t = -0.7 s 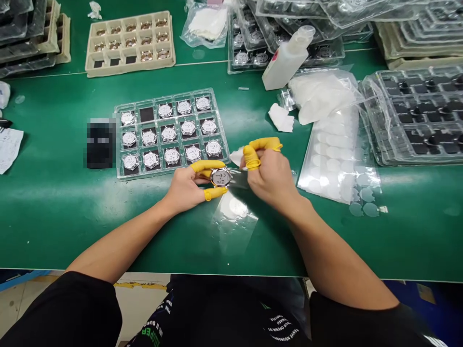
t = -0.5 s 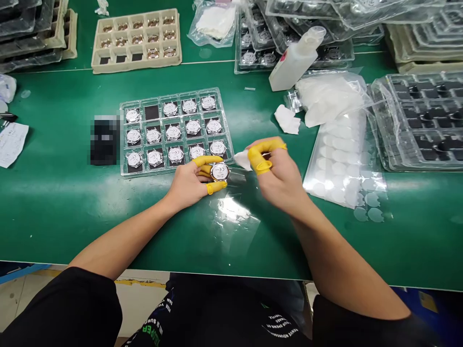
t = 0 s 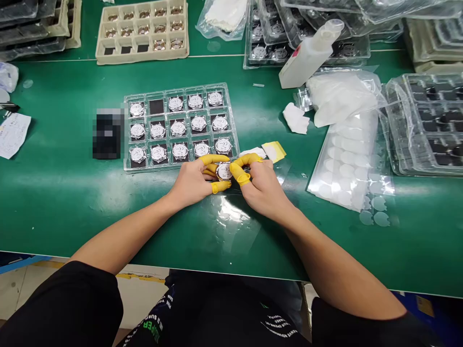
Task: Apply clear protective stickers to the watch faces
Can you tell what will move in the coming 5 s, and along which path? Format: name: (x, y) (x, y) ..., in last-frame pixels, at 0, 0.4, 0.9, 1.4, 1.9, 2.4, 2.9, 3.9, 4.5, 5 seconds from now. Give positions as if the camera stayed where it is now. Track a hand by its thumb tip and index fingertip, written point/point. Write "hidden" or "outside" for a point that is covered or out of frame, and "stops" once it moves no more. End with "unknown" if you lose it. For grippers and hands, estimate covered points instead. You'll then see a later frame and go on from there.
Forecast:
yellow and white scraper card: (274, 151) (274, 151) (274, 151) (274, 151) (274, 151) (274, 151) (283, 146) (240, 171) (228, 173) (226, 183)
right hand: (233, 169)/(234, 175) (232, 168)/(231, 173) (232, 167)/(236, 175) (234, 165)/(238, 175) (231, 167)/(233, 175) (240, 158)/(239, 165) (277, 156)/(292, 153) (240, 175)/(242, 181) (243, 174)/(228, 177) (235, 180)/(226, 186)

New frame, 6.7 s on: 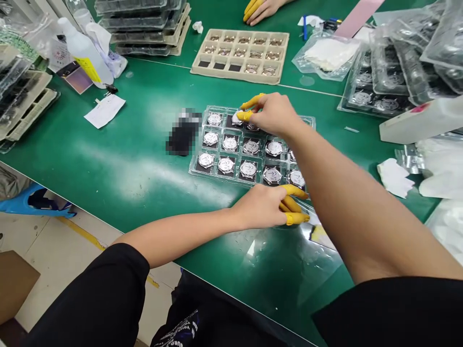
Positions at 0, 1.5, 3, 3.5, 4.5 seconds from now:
silver watch case: (215, 119) (300, 210) (287, 200) (288, 204) (291, 202)
small white wiping cloth: (349, 199) (349, 199) (327, 217) (323, 221) (331, 224)
left hand: (305, 222)/(306, 202) (306, 228)/(309, 198) (295, 223)/(302, 198) stops
right hand: (240, 119)/(249, 115) (315, 209)/(320, 199) (311, 207)/(310, 206) (307, 206)/(305, 204) (308, 204)/(306, 202)

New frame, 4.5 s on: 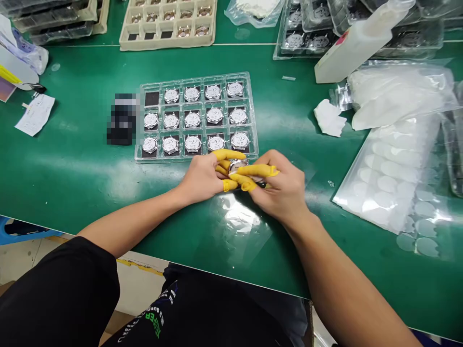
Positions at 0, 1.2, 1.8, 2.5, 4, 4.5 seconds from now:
yellow and white scraper card: hidden (272, 192) hidden hidden (280, 165) (256, 166)
small white wiping cloth: (255, 179) (298, 139) stops
clear plastic film sheet: hidden (255, 176) (248, 187) (249, 189) (254, 184) hidden
right hand: (240, 165)/(239, 164) (275, 170)/(267, 172) (242, 168)/(246, 170) (241, 167)/(247, 170) (279, 170)/(287, 173) (262, 172)/(257, 171)

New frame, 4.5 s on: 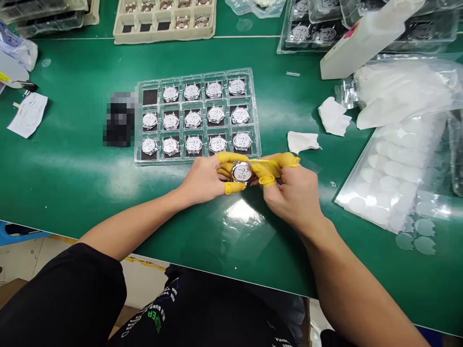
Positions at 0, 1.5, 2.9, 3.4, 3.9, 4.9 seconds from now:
silver watch case: (242, 172) (156, 99) hidden hidden hidden hidden
clear plastic tray of silver watches: (195, 117) (195, 117) outside outside outside outside
beige tray of rose gold watches: (166, 12) (166, 12) (166, 12) (166, 12) (166, 12) (182, 76)
yellow and white scraper card: (259, 169) hidden (269, 176) stops
clear plastic film sheet: hidden (242, 186) (248, 199) (247, 196) stops
left hand: (243, 190)/(247, 164) (243, 190)/(237, 180) (245, 186)/(248, 172) stops
right hand: (265, 175)/(260, 175) (160, 102)/(160, 97) outside unknown

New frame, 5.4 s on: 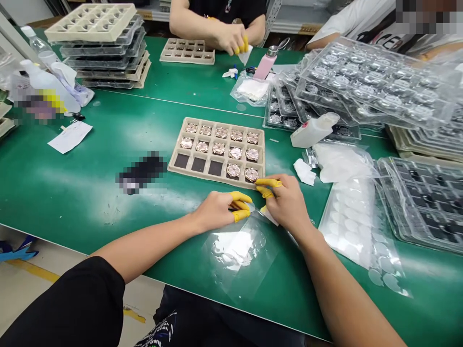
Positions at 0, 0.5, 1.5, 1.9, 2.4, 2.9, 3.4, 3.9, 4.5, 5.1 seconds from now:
beige tray of rose gold watches: (218, 150) (218, 150) (218, 150) (218, 150) (216, 145) (219, 129) (222, 137) (225, 147) stops
rose gold watch case: (191, 127) (191, 127) (191, 127) (191, 127) (191, 127) (191, 127) (191, 127) (191, 127) (279, 174) (256, 200)
clear plastic film sheet: (250, 220) (252, 196) (254, 200) (260, 209) (246, 255) (241, 266) (235, 268) (255, 244) (242, 201) (249, 195)
left hand: (246, 214)/(251, 204) (258, 219)/(260, 201) (257, 218)/(261, 207) (253, 205)/(253, 204) (248, 238)/(258, 247) (232, 253)/(251, 255) (229, 256)/(247, 256) (255, 235)/(264, 234) (246, 194)/(244, 184) (254, 218)/(253, 189)
right hand: (267, 190)/(259, 186) (258, 203)/(263, 190) (257, 208)/(262, 192) (272, 188)/(260, 184) (264, 172)/(261, 167) (233, 144)/(242, 131) unknown

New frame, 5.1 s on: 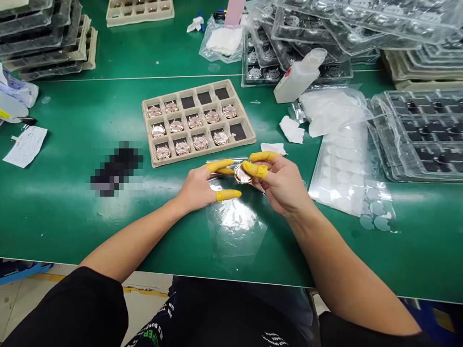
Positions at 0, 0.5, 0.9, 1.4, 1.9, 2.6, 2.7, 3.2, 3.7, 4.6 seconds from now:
rose gold watch case: (242, 173) (222, 177) (219, 171) (224, 173) (225, 175) (225, 180) (228, 180) (224, 181) hidden hidden
small white wiping cloth: (273, 148) (273, 148) (273, 148) (267, 154) (247, 176) (239, 181) (247, 176) (239, 178) (277, 155) hidden
clear plastic film sheet: (230, 172) (233, 187) (229, 181) (234, 180) (232, 186) hidden hidden hidden (228, 184) (229, 185)
left hand: (238, 196)/(234, 164) (234, 191)/(227, 166) (231, 183)/(221, 161) (232, 187)/(226, 164) (232, 191)/(227, 167) (231, 194)/(232, 172) (231, 193)/(231, 172) (232, 193)/(231, 171) (236, 202)/(248, 195) (235, 210)/(248, 204)
right hand: (240, 164)/(249, 158) (232, 167)/(243, 159) (244, 183)/(244, 169) (267, 154)/(270, 158) (233, 174)/(232, 176) (231, 177)/(234, 180) (232, 177)/(236, 179) (233, 173)/(236, 173) (242, 182)/(238, 171) (237, 185)/(238, 182)

